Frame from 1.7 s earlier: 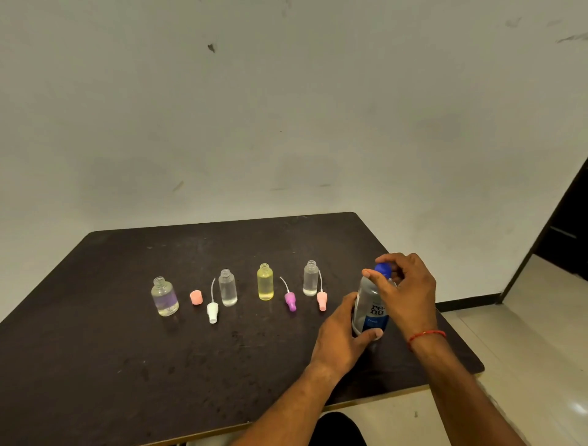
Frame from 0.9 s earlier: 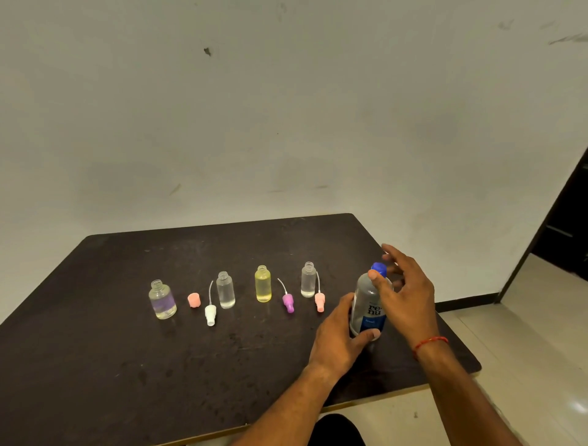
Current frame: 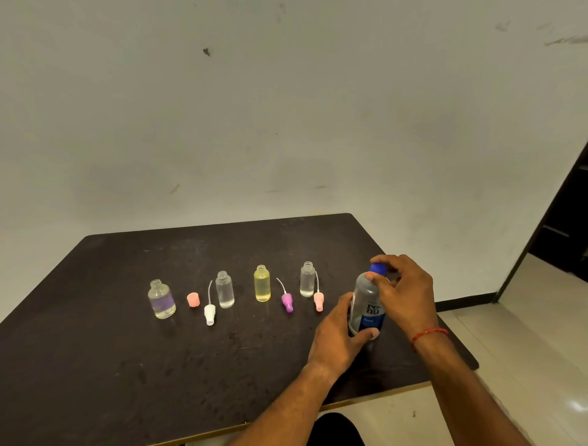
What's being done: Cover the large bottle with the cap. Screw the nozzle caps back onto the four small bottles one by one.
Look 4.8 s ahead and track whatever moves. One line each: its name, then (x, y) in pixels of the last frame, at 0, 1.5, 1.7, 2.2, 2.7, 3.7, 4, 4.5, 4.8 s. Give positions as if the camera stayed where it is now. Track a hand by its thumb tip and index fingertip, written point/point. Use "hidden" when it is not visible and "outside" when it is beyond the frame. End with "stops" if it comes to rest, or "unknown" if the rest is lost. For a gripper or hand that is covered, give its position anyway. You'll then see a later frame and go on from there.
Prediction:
pink spray nozzle: (319, 301) (319, 301) (319, 301) (319, 301) (319, 301) (319, 301) (316, 292) (319, 280) (336, 257)
left hand: (378, 327)/(363, 291) (377, 328)/(362, 293) (378, 328)/(362, 293) (378, 329)/(362, 292) (380, 329)/(363, 293) (310, 284)/(294, 270) (315, 278)/(310, 270) (313, 278)/(309, 281) (312, 284)/(307, 274)
right hand: (369, 273)/(374, 259) (364, 273)/(382, 255) (372, 273)/(368, 259) (366, 273)/(375, 248) (361, 276)/(387, 258) (311, 301)/(318, 291) (313, 293)/(315, 292) (317, 278)/(323, 275) (333, 261)/(333, 250)

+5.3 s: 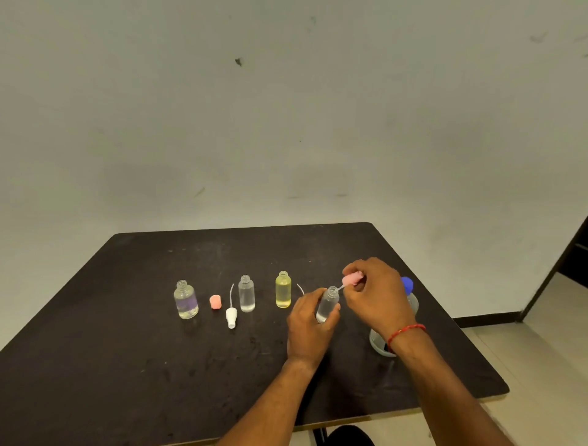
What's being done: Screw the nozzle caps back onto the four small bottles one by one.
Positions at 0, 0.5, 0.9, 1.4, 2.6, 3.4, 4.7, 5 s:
pink spray nozzle: (353, 279) (340, 288) (339, 286) (336, 286) (334, 285) (333, 287) (331, 286) (329, 281)
right hand: (354, 279)/(346, 273) (339, 295)/(333, 287) (330, 288)/(341, 289) (332, 292)/(332, 287) (326, 288)/(333, 265) (332, 294)/(325, 277) (329, 289)/(329, 287) (327, 283)/(327, 280)

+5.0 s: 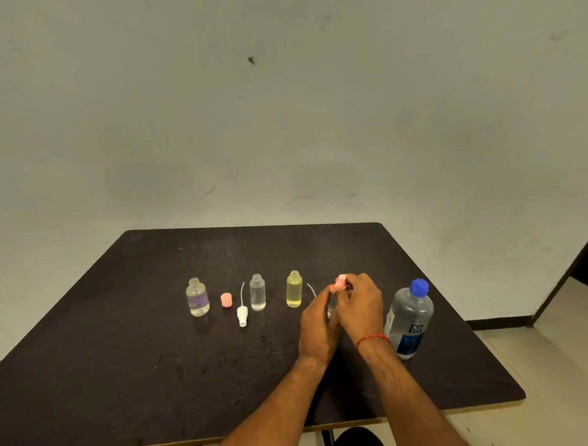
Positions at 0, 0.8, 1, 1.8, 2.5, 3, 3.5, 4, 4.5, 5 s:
pink spray nozzle: (341, 281) (345, 268) stops
small clear bottle: (333, 303) (339, 289) (338, 289) (339, 286) (339, 286) (339, 286) (339, 286) hidden hidden hidden
purple spray nozzle: hidden hidden hidden (319, 309) (320, 308) (330, 304) (340, 268) (317, 270) (310, 272) (309, 272)
left hand: (343, 300)/(346, 293) (339, 307)/(332, 285) (339, 305)/(330, 285) (304, 303)/(303, 294) (306, 297)/(287, 280) (303, 292)/(296, 283) (306, 293)/(298, 283) (311, 295)/(305, 283) stops
right hand: (339, 284)/(339, 280) (340, 271)/(343, 267) (339, 270)/(342, 265) (330, 303)/(336, 293) (315, 306)/(321, 311) (319, 305)/(327, 301) (332, 273)/(338, 261) (314, 279)/(313, 265) (306, 283)/(303, 269) (302, 281)/(302, 263)

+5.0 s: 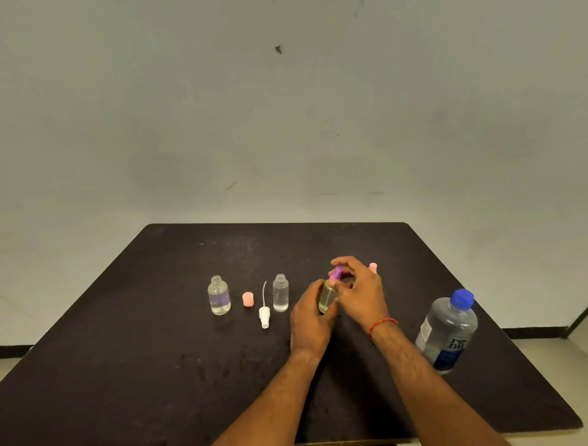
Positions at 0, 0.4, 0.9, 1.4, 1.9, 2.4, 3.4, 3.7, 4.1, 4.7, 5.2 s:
right hand: (329, 284)/(329, 265) (327, 281)/(330, 262) (326, 284)/(329, 265) (326, 283)/(327, 268) (328, 282)/(332, 273) (327, 283)/(329, 274) (333, 282)/(325, 270) (328, 285)/(325, 278) (327, 275)/(327, 272) stops

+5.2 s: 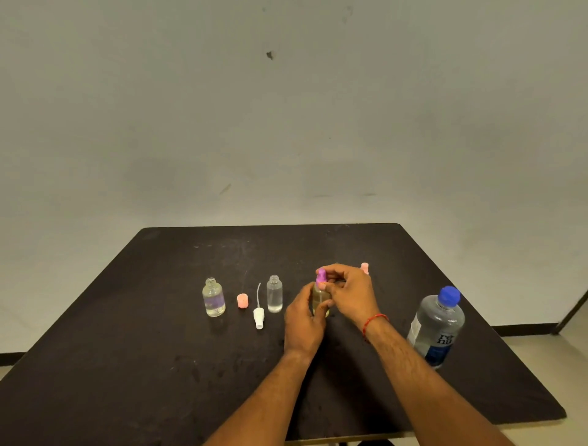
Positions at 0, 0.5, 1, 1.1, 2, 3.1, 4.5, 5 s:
small bottle of yellow liquid: (320, 298) (317, 299) (316, 289) stops
white spray nozzle: (259, 317) (259, 317) (259, 317) (259, 317) (259, 317) (259, 317) (311, 273) (287, 267)
left hand: (331, 298)/(328, 283) (323, 297)/(328, 288) (320, 300)/(325, 279) (321, 299)/(323, 279) (316, 297)/(314, 282) (253, 288)/(254, 279) (277, 294)/(265, 277) (277, 295)/(267, 278)
right hand: (318, 287)/(316, 271) (317, 287)/(317, 275) (318, 276)/(320, 263) (319, 275)/(320, 263) (324, 316)/(328, 296) (267, 324)/(272, 309) (313, 279)/(312, 267) (287, 271)/(283, 262)

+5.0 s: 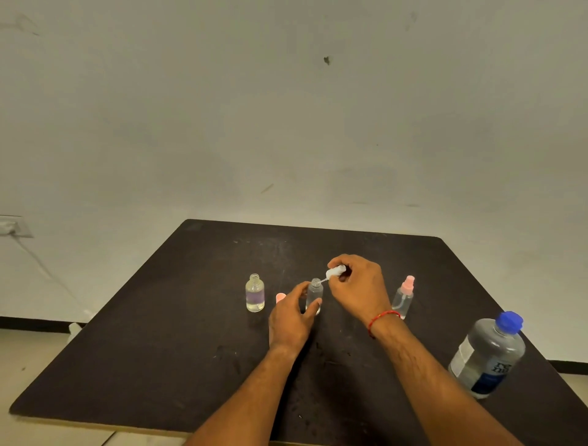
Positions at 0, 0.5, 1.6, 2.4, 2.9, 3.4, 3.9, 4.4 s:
white spray nozzle: (335, 271) (319, 276) stops
right hand: (333, 275)/(329, 266) (323, 284)/(313, 272) (312, 283)/(316, 266) (321, 286)/(315, 261) (316, 287)/(314, 262) (312, 286)/(315, 267) (314, 283)/(313, 271) (318, 284)/(312, 270)

